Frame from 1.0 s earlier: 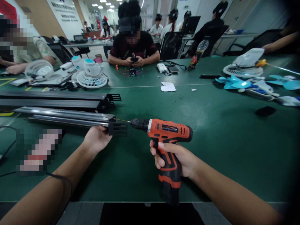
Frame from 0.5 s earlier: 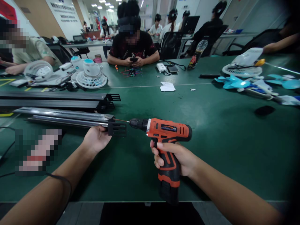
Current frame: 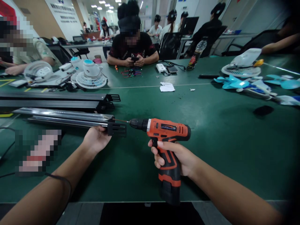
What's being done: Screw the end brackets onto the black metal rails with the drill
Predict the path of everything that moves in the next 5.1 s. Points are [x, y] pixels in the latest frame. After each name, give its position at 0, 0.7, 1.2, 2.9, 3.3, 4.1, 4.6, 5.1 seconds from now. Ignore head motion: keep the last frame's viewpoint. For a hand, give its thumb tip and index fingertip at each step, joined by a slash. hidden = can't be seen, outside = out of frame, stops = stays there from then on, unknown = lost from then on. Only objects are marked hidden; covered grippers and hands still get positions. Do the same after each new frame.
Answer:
right hand: [157, 143]/[151, 145] [157, 140]/[151, 141] [157, 147]/[149, 143] [154, 149]/[151, 148] [155, 149]/[150, 147] [154, 148]/[149, 146] [154, 144]/[149, 144] [155, 139]/[149, 143]

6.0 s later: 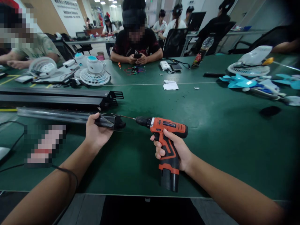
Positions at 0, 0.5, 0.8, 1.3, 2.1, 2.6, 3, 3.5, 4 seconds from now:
left hand: [100, 115]/[102, 114] [94, 112]/[99, 110] [96, 112]/[100, 111] [98, 111]/[99, 112] [100, 112]/[104, 113] [97, 111]/[105, 112] [94, 110]/[103, 111] [96, 110]/[103, 111] [97, 111]/[103, 112]
right hand: [162, 130]/[155, 138] [162, 129]/[155, 136] [164, 130]/[155, 136] [162, 131]/[154, 134] [162, 143]/[155, 139] [165, 150]/[155, 143] [167, 151]/[156, 146] stops

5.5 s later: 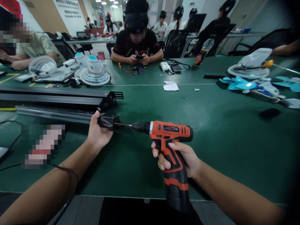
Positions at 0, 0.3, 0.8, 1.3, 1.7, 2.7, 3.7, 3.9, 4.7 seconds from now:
right hand: [169, 145]/[155, 147] [169, 144]/[154, 146] [168, 146]/[154, 144] [168, 142]/[154, 141] [166, 138]/[154, 139] [166, 141]/[154, 143] [172, 132]/[153, 144] [171, 130]/[153, 143] [173, 132]/[154, 138]

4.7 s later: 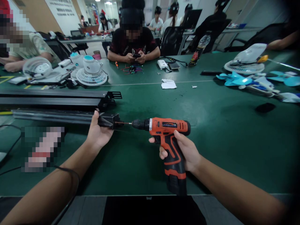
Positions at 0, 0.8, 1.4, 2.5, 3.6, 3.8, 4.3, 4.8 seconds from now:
right hand: [173, 130]/[154, 137] [166, 135]/[153, 141] [165, 135]/[152, 141] [167, 134]/[156, 140] [167, 136]/[157, 145] [167, 136]/[158, 147] [166, 136]/[156, 143] [166, 136]/[155, 145]

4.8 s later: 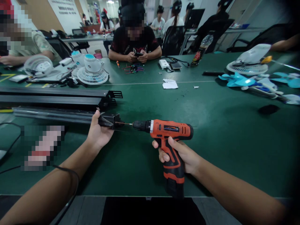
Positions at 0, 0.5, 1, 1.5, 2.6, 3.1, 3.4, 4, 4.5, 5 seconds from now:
black metal rail with end bracket: [68, 116] [68, 116] [68, 116] [68, 116] [68, 116] [68, 118] [69, 117] [73, 116] stops
left hand: [98, 110]/[104, 112] [99, 110]/[104, 111] [96, 109]/[105, 111] [95, 110]/[105, 111] [97, 113]/[103, 114] [96, 114]/[101, 115] [95, 118]/[102, 118] [99, 117]/[104, 116] [99, 118]/[104, 119] [101, 118]/[103, 122]
right hand: [167, 137]/[156, 146] [166, 136]/[157, 147] [166, 137]/[155, 146] [167, 136]/[157, 147] [169, 135]/[156, 145] [169, 135]/[156, 146] [168, 134]/[155, 145] [169, 132]/[156, 143] [168, 131]/[156, 142] [168, 130]/[157, 140]

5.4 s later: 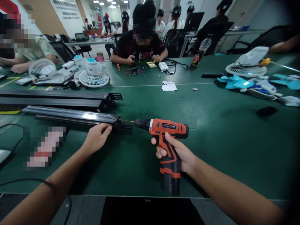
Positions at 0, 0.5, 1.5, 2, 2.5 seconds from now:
left hand: [112, 129]/[111, 129] [107, 124]/[106, 117] [107, 123]/[108, 113] stops

